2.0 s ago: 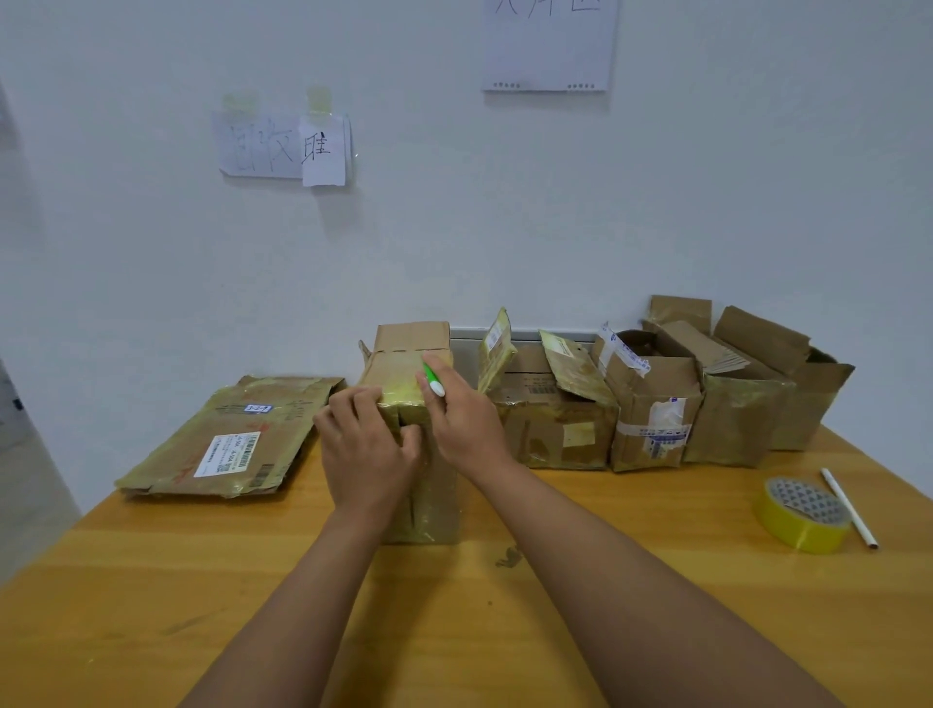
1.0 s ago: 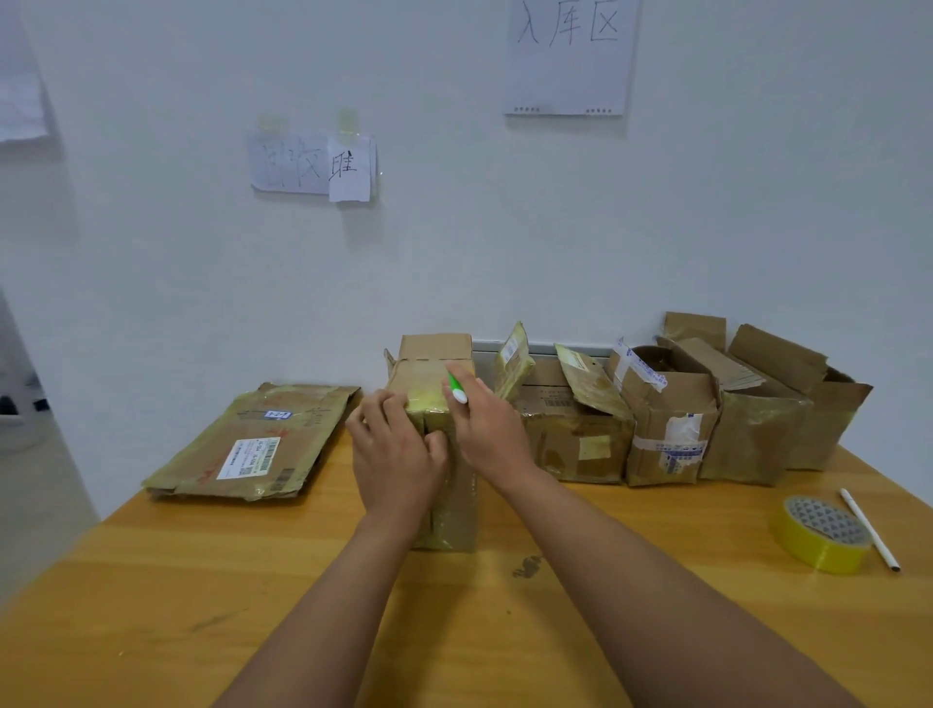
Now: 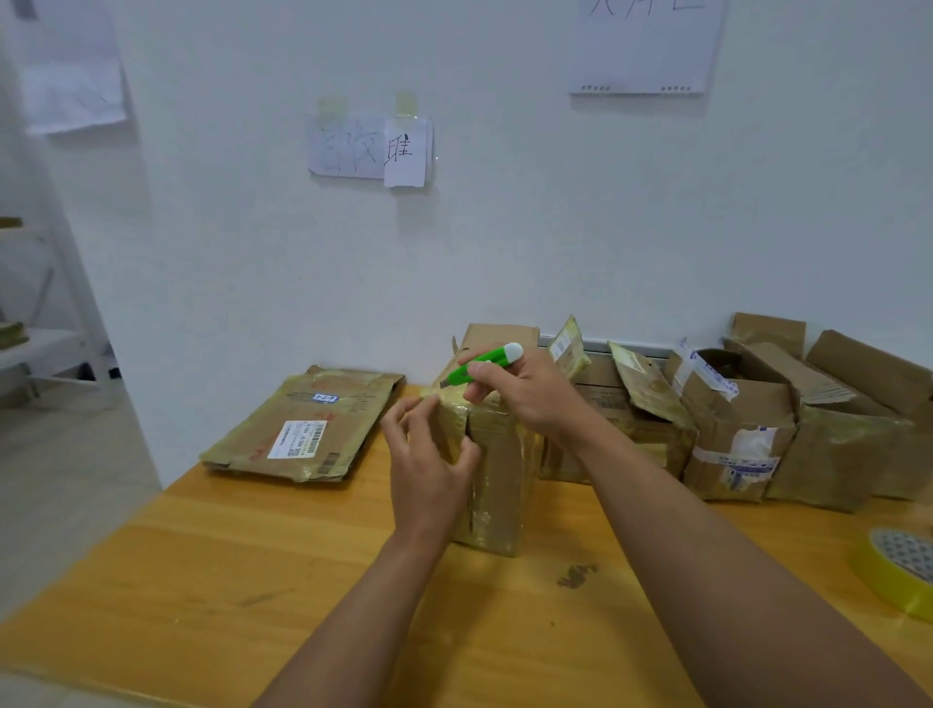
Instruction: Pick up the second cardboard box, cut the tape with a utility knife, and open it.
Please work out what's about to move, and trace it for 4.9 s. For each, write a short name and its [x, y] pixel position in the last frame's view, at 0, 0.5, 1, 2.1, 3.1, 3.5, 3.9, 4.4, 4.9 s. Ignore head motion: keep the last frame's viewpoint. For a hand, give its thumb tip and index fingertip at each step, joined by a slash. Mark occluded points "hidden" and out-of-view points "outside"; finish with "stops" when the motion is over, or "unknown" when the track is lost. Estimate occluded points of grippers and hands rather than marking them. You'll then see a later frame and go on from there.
green utility knife: [481, 365] [465, 371] [477, 370] [488, 373] [495, 374] [505, 373] [507, 373] [507, 360] [492, 359]
left hand: [467, 439]/[436, 397] [463, 437]/[425, 400] [465, 435]/[429, 401] [465, 437]/[432, 404] [460, 432]/[427, 402] [462, 434]/[430, 402] [450, 431]/[424, 400] [491, 435]/[458, 424] [498, 427]/[444, 397]
right hand: [473, 365]/[462, 379] [456, 371]/[464, 403] [469, 370]/[454, 377] [483, 377]/[464, 384] [490, 372]/[477, 385] [498, 371]/[487, 385] [497, 368]/[489, 386] [500, 349]/[484, 365] [489, 346]/[471, 367]

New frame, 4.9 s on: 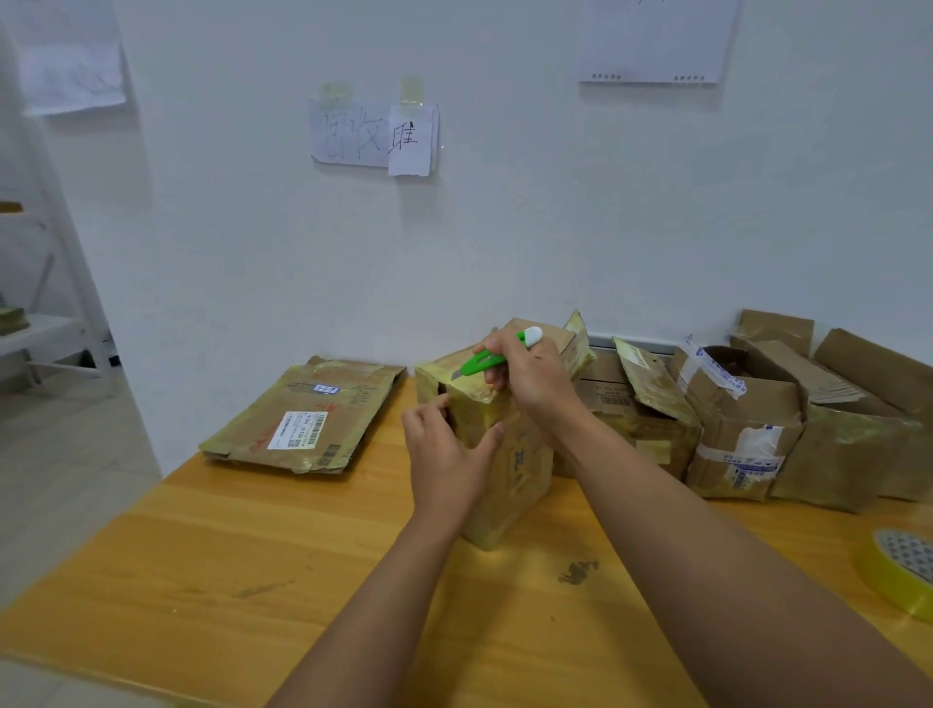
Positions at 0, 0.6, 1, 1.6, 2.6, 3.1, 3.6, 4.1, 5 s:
taped cardboard box with blue print: [499, 431] [497, 437] [501, 430] [508, 432] [505, 396] [474, 451] [466, 454] [465, 428] [477, 443]
green utility knife: [497, 352] [490, 369] [510, 362] [521, 366] [572, 320] [509, 439] [512, 468] [556, 352] [500, 357]
left hand: [501, 421]/[447, 391] [504, 431]/[462, 404] [500, 435]/[464, 388] [511, 434]/[469, 365] [505, 446]/[502, 386] [448, 511]/[447, 438] [402, 452]/[382, 448] [455, 394]/[426, 331] [456, 423]/[438, 374]
right hand: [494, 339]/[475, 360] [479, 367]/[468, 378] [494, 356]/[485, 367] [506, 359]/[496, 368] [556, 314]/[551, 289] [487, 429]/[475, 401] [494, 448]/[488, 425] [546, 344]/[543, 313] [489, 341]/[478, 358]

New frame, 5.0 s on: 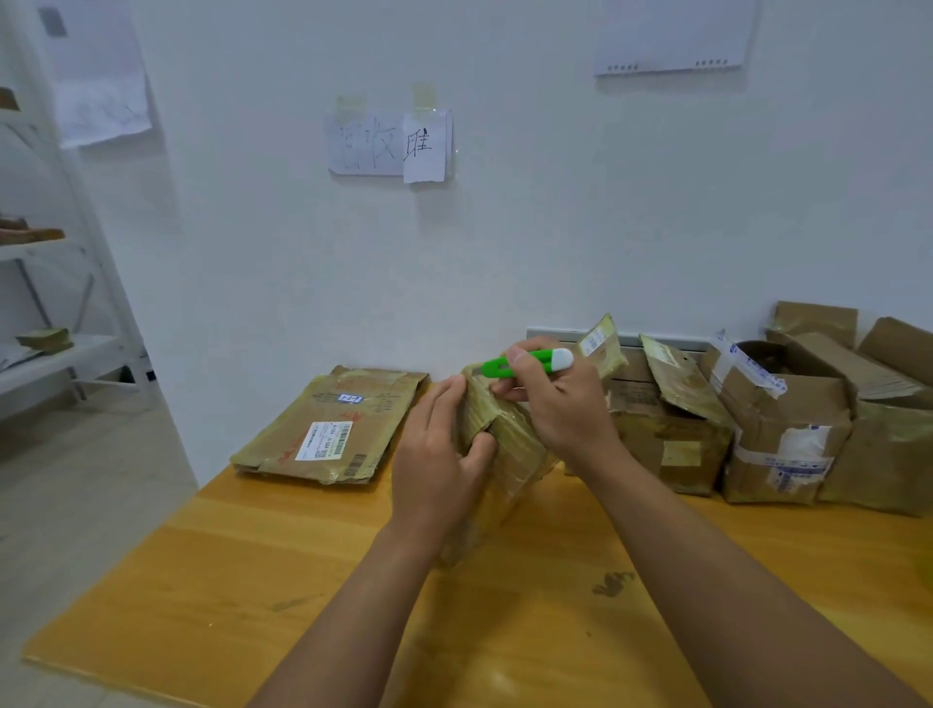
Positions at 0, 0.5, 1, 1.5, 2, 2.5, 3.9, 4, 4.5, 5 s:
taped cardboard box with blue print: [503, 453] [496, 464] [489, 470] [487, 470] [474, 469] stops
green utility knife: [523, 363] [500, 380] [493, 383] [477, 380] [456, 379] [453, 378] [449, 379] [445, 377] [449, 378] [451, 385]
left hand: [481, 432]/[460, 382] [468, 450]/[447, 399] [464, 453]/[441, 407] [455, 455]/[433, 410] [430, 450]/[412, 411] [423, 446]/[408, 411] [426, 441]/[403, 408] [423, 441]/[402, 410] stops
right hand: [511, 348]/[501, 365] [488, 369]/[479, 382] [482, 370]/[470, 381] [465, 372]/[457, 383] [446, 372]/[443, 388] [443, 372]/[440, 390] [434, 371]/[427, 383] [432, 369]/[426, 380] [436, 372]/[431, 388] [437, 375]/[434, 392]

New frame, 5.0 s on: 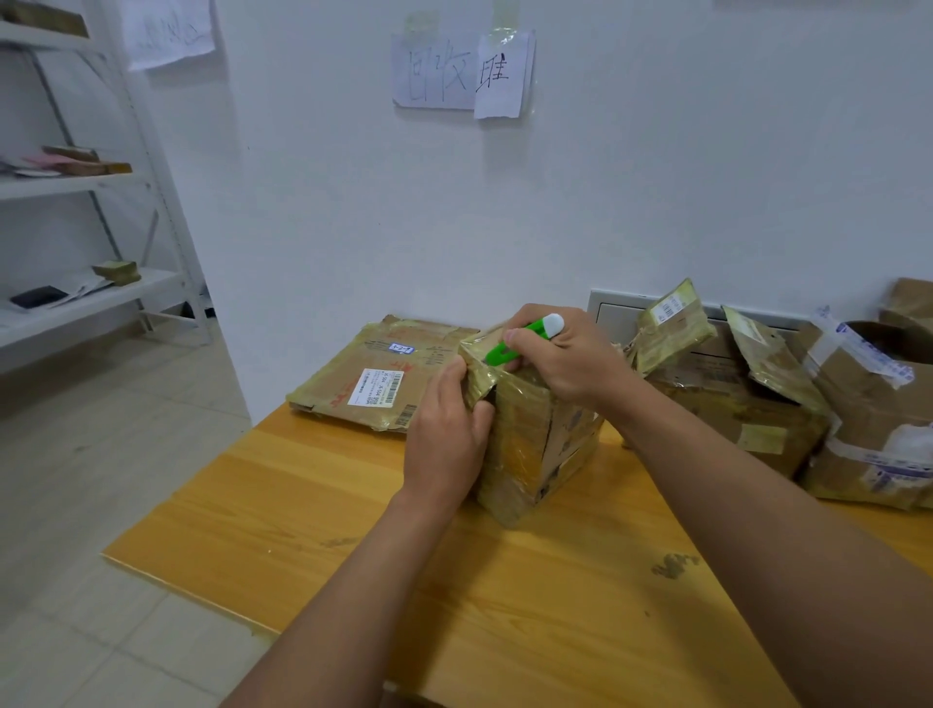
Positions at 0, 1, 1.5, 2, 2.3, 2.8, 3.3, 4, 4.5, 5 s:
taped cardboard box with blue print: [532, 431] [530, 429] [530, 428] [527, 419] [535, 400] [549, 403] [555, 406] [550, 408] [551, 403] [543, 404]
green utility knife: [523, 340] [521, 342] [530, 338] [542, 309] [554, 307] [555, 305] [571, 322] [543, 342] [538, 329] [544, 341]
left hand: [479, 399]/[462, 370] [478, 395]/[462, 368] [473, 398]/[462, 366] [443, 372]/[436, 345] [542, 425]/[535, 399] [565, 410]/[511, 360] [555, 411]/[504, 358] [553, 413]/[500, 362] [549, 407]/[488, 334] [544, 399]/[480, 333]
right hand: [510, 328]/[504, 347] [506, 339]/[504, 355] [513, 336]/[508, 353] [528, 294]/[514, 302] [549, 301]/[527, 310] [542, 305]/[529, 303] [568, 317]/[550, 325] [538, 332]/[523, 343] [528, 322]/[515, 337] [531, 326]/[526, 347]

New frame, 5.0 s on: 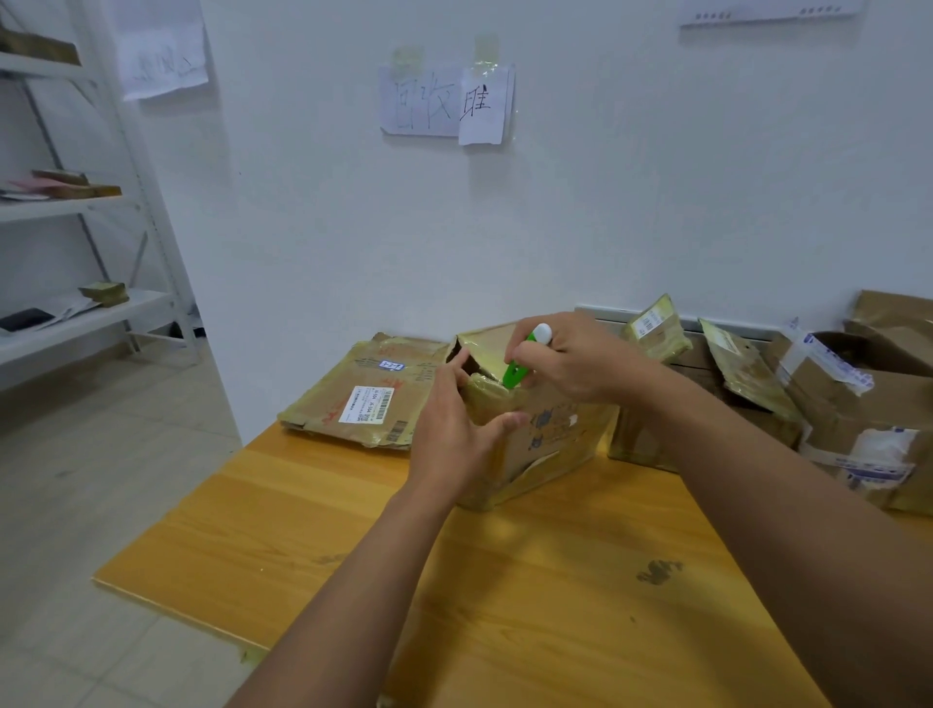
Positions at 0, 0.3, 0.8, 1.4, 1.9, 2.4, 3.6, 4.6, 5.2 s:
taped cardboard box with blue print: [528, 418] [528, 410] [512, 398] [505, 400] [508, 414] [504, 422] [506, 434] [479, 436] [500, 426]
green utility knife: [526, 358] [545, 356] [534, 370] [531, 371] [565, 326] [588, 378] [592, 383] [564, 428] [533, 414]
left hand: [529, 413]/[466, 351] [526, 411]/[467, 396] [503, 456]/[524, 399] [481, 407]/[479, 340] [458, 372]/[432, 308] [450, 409]/[420, 383] [427, 405]/[400, 352] [420, 442]/[402, 426] [472, 452]/[461, 459]
right hand: [514, 344]/[510, 364] [538, 341]/[522, 361] [510, 363]/[493, 335] [515, 383]/[507, 349] [554, 308]/[562, 297] [525, 446]/[594, 376] [552, 417]/[588, 391] [532, 457]/[558, 436] [475, 458]/[535, 423]

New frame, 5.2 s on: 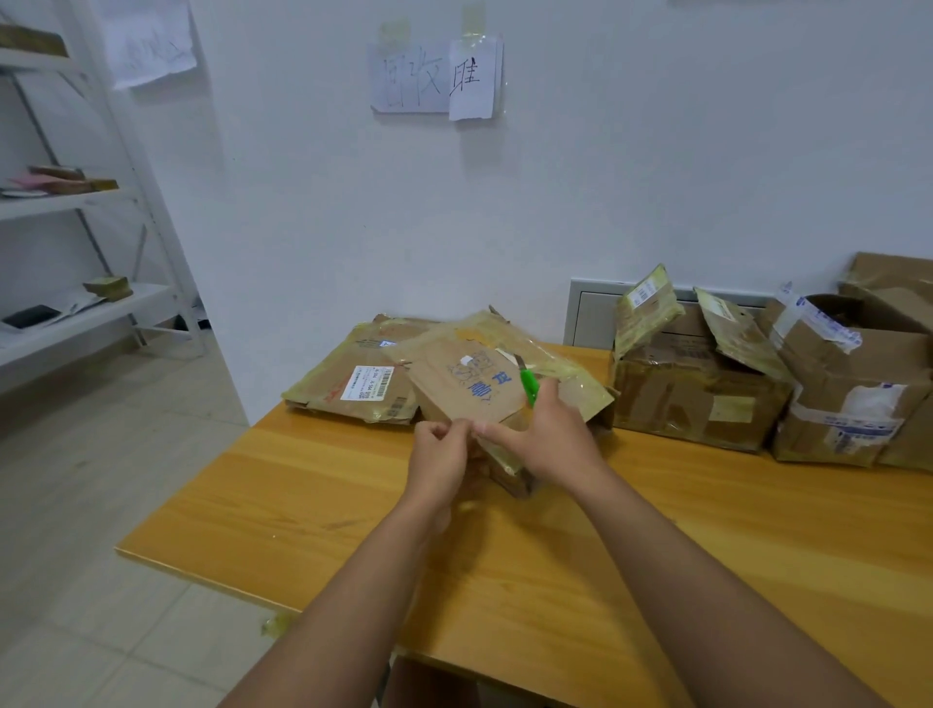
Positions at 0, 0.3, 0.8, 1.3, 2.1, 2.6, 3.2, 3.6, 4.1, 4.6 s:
taped cardboard box with blue print: [496, 394] [499, 396] [497, 410] [529, 424] [538, 386] [516, 373] [498, 425] [492, 449] [485, 447] [455, 439]
green utility knife: [528, 381] [522, 376] [539, 367] [584, 370] [643, 361] [634, 358] [545, 424] [513, 445] [534, 447] [578, 424]
left hand: [470, 420]/[460, 428] [446, 423]/[433, 392] [452, 390]/[447, 392] [508, 415]/[494, 373] [519, 394]/[498, 393] [562, 451]/[553, 392] [463, 461]/[463, 488] [472, 456]/[453, 417] [429, 409]/[381, 398] [345, 422]/[334, 417]
right hand: [472, 424]/[530, 391] [500, 438]/[527, 391] [548, 420]/[544, 375] [548, 412]/[559, 374] [586, 371]/[613, 354] [580, 364]/[599, 355] [527, 447]/[518, 418] [505, 460]/[513, 459] [530, 453]/[532, 434] [570, 425]/[567, 434]

